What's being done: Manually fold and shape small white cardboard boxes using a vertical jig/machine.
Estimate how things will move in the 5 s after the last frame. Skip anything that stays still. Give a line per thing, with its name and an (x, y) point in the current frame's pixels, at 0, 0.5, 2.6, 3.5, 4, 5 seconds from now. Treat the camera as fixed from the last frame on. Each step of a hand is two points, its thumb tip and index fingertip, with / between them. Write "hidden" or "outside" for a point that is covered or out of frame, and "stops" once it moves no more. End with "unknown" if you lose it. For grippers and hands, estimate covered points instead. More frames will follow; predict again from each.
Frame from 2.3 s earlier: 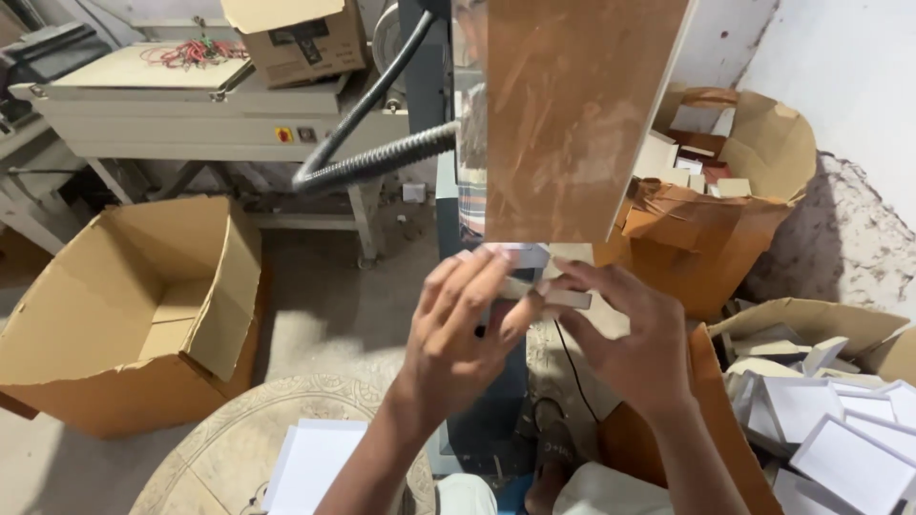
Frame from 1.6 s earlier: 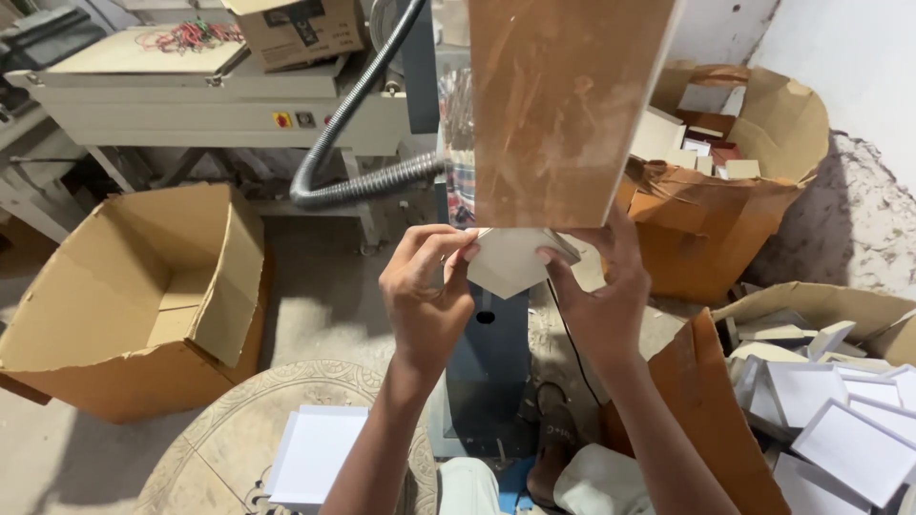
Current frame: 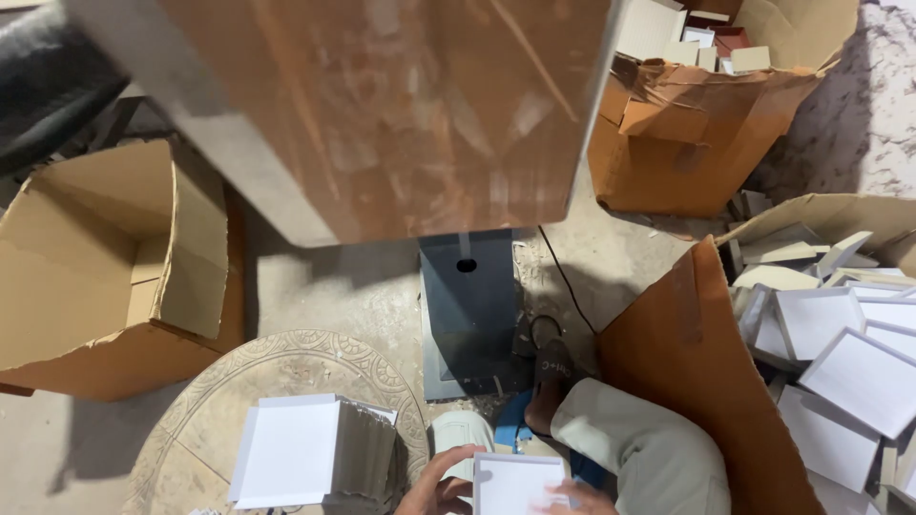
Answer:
small white cardboard box: (518, 485) (528, 499) outside stops
small white cardboard box: (288, 451) (288, 451) (282, 448) (463, 226) (460, 233) (455, 233)
left hand: (469, 510)/(470, 448) outside/(468, 480) (310, 482)/(305, 488) (370, 243)/(364, 210) (371, 248)/(373, 219) (368, 270)/(365, 246)
right hand: outside/(555, 488) (590, 503)/(591, 448) unknown

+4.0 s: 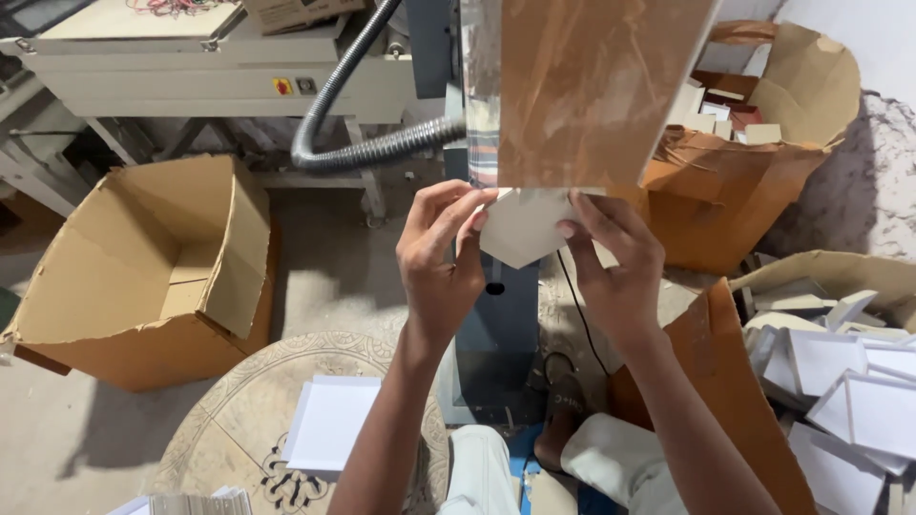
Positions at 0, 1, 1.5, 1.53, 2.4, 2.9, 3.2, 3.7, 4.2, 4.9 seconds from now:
small white cardboard box: (524, 225) (521, 227) (528, 231) (528, 230) (533, 238) (535, 231) (551, 345) (557, 443) (561, 490) (554, 476)
left hand: (476, 214)/(488, 188) (474, 227)/(485, 204) (484, 214)/(488, 190) (484, 213)/(487, 189) (484, 224)/(492, 196) (495, 235)/(479, 199) (520, 400)/(485, 273) outside/(490, 382) outside/(491, 425) (493, 487)/(502, 433)
right hand: (567, 226)/(570, 191) (569, 233)/(570, 198) (571, 233)/(578, 193) (570, 234)/(578, 195) (572, 236)/(585, 197) (573, 245)/(589, 204) (592, 391)/(590, 376) (588, 501)/(591, 474) outside/(605, 444) (617, 497)/(604, 447)

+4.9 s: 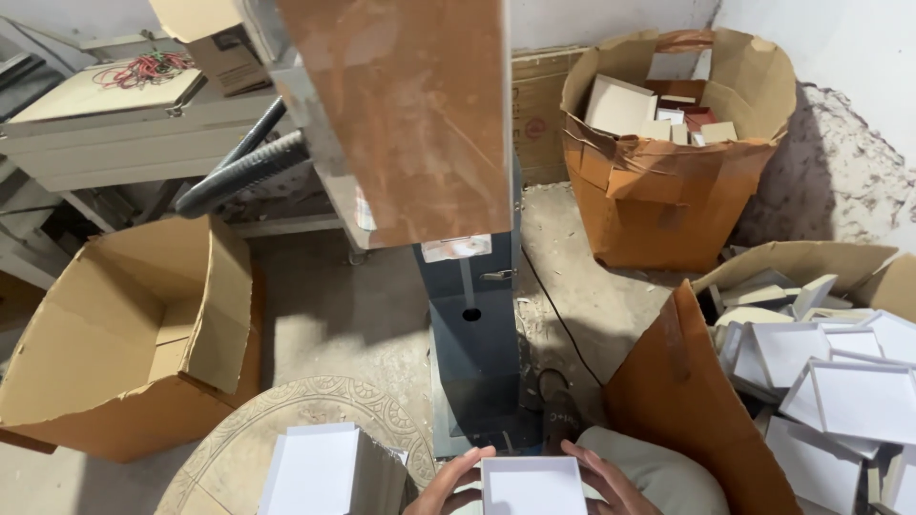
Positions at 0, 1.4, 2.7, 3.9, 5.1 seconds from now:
small white cardboard box: (532, 488) (829, 398) stops
small white cardboard box: (312, 471) (468, 392) (468, 249) (462, 251) (478, 320)
left hand: (467, 506)/(476, 450) (398, 404)/(395, 398) (412, 260)/(413, 240) (406, 254)/(401, 231) (425, 403)/(381, 279)
right hand: (600, 501)/(584, 452) (504, 401)/(503, 347) (487, 259)/(489, 221) (496, 249)/(491, 216) (519, 366)/(510, 346)

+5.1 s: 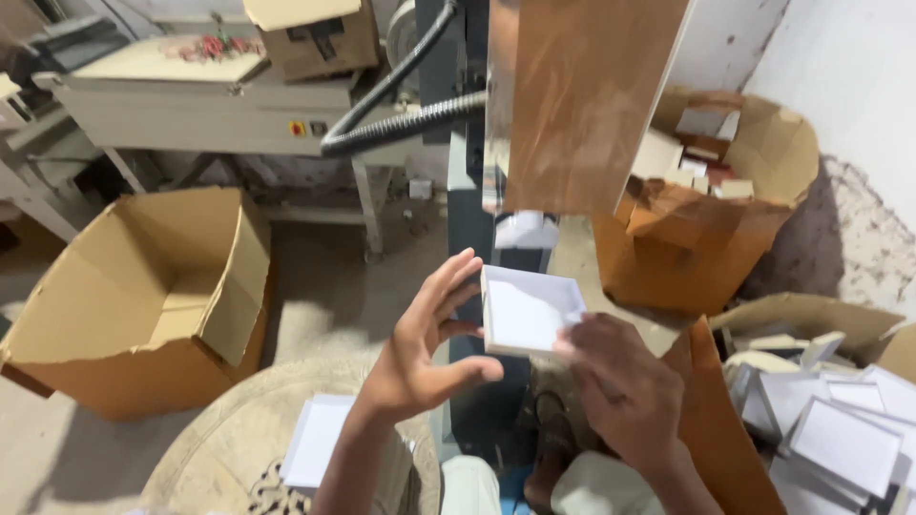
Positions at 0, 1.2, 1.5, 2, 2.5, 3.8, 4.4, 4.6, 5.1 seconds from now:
small white cardboard box: (531, 310) (573, 509) (577, 514) outside hidden hidden hidden hidden hidden
small white cardboard box: (318, 441) (318, 441) (318, 441) (318, 441) (328, 435) (516, 254) (520, 248) (515, 252) (536, 229)
left hand: (494, 368)/(462, 254) outside/(510, 461) outside/(529, 480) (486, 501)/(479, 453) (375, 440)/(361, 442) (485, 236)/(487, 229) (477, 237)/(487, 218) (476, 239)/(482, 226) (508, 256)/(521, 240)
right hand: (572, 354)/(569, 333) outside/(628, 471) outside/(631, 490) outside outside/(728, 487) (553, 250)/(559, 233) (563, 248)/(571, 228) (557, 251)/(561, 232) (554, 253)/(570, 218)

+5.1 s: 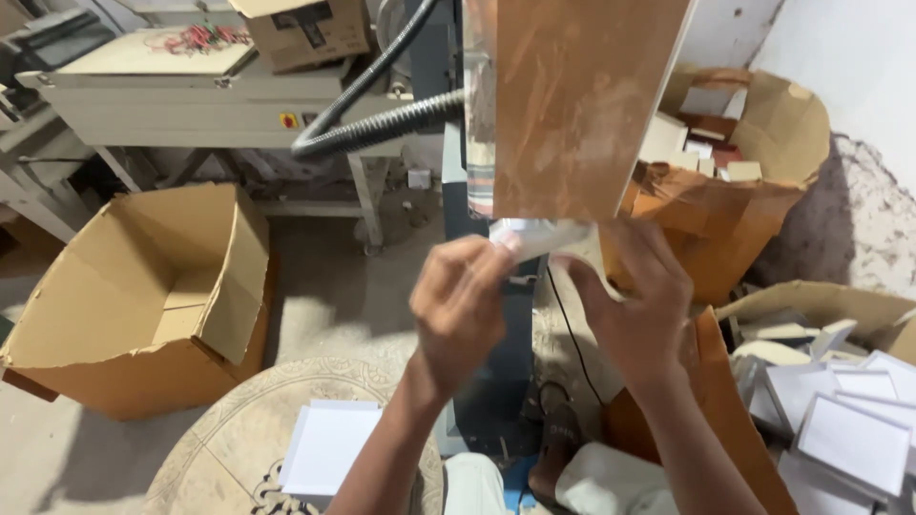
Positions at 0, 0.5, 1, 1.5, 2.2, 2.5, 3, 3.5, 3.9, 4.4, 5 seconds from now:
small white cardboard box: (540, 237) (526, 260) (534, 259) (518, 261) (575, 514) outside (880, 412) hidden hidden hidden hidden
small white cardboard box: (329, 448) (329, 448) (329, 448) (329, 448) (329, 448) (329, 448) (327, 439) (346, 438) (352, 441) (535, 255) (522, 255)
left hand: (509, 265)/(523, 250) (483, 247)/(489, 223) (486, 257)/(498, 240) (467, 259)/(475, 236) outside/(478, 373) outside/(480, 407) (403, 458)/(377, 447) (373, 468)/(368, 469) (364, 478)/(364, 471) (481, 260)/(480, 234) (481, 261)/(501, 237)
right hand: (559, 261)/(576, 223) (556, 260)/(561, 227) (565, 260)/(576, 221) (552, 261)/(560, 228) outside outside/(668, 430) (709, 512)/(738, 438) (634, 471)/(646, 429) (583, 488)/(586, 447) (567, 274)/(584, 231) (571, 268)/(576, 229)

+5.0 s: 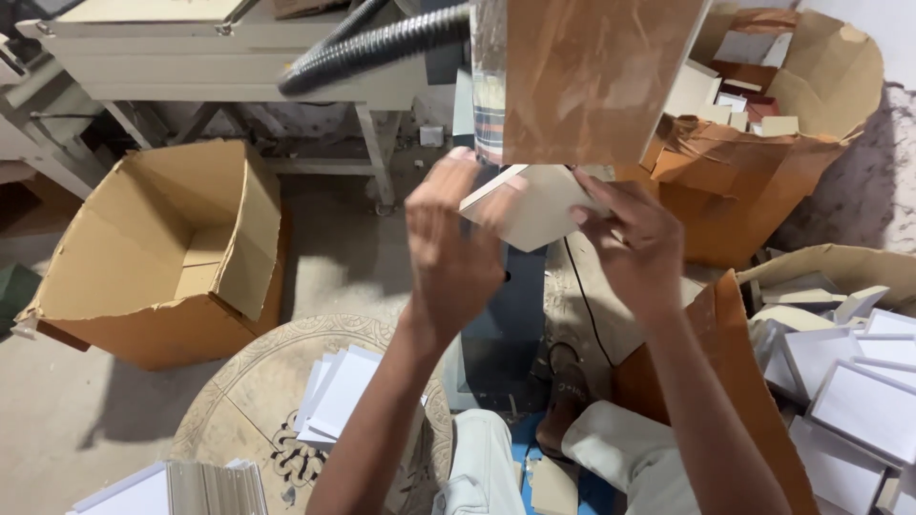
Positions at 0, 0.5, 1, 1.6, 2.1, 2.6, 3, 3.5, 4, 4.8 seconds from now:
small white cardboard box: (530, 205) (528, 201) (550, 186) (538, 195) (518, 211) (536, 290) (544, 383) (593, 448) hidden hidden
small white cardboard box: (345, 393) (345, 393) (345, 393) (345, 393) (345, 393) (345, 393) (345, 393) (345, 393) (357, 393) (514, 192)
left hand: (485, 206)/(506, 179) (477, 191)/(490, 165) (501, 208)/(514, 190) (499, 199)/(500, 181) (468, 207)/(478, 184) (501, 335)/(468, 224) (502, 478)/(454, 304) outside/(497, 364) (377, 417)/(370, 422) (475, 187)/(483, 161)
right hand: (580, 216)/(586, 174) (572, 207)/(574, 173) (575, 213)/(586, 180) (576, 217)/(580, 184) (561, 212)/(569, 178) (597, 321)/(593, 303) (586, 450)/(580, 433) outside/(681, 363) (798, 457)/(888, 433) (557, 197)/(566, 163)

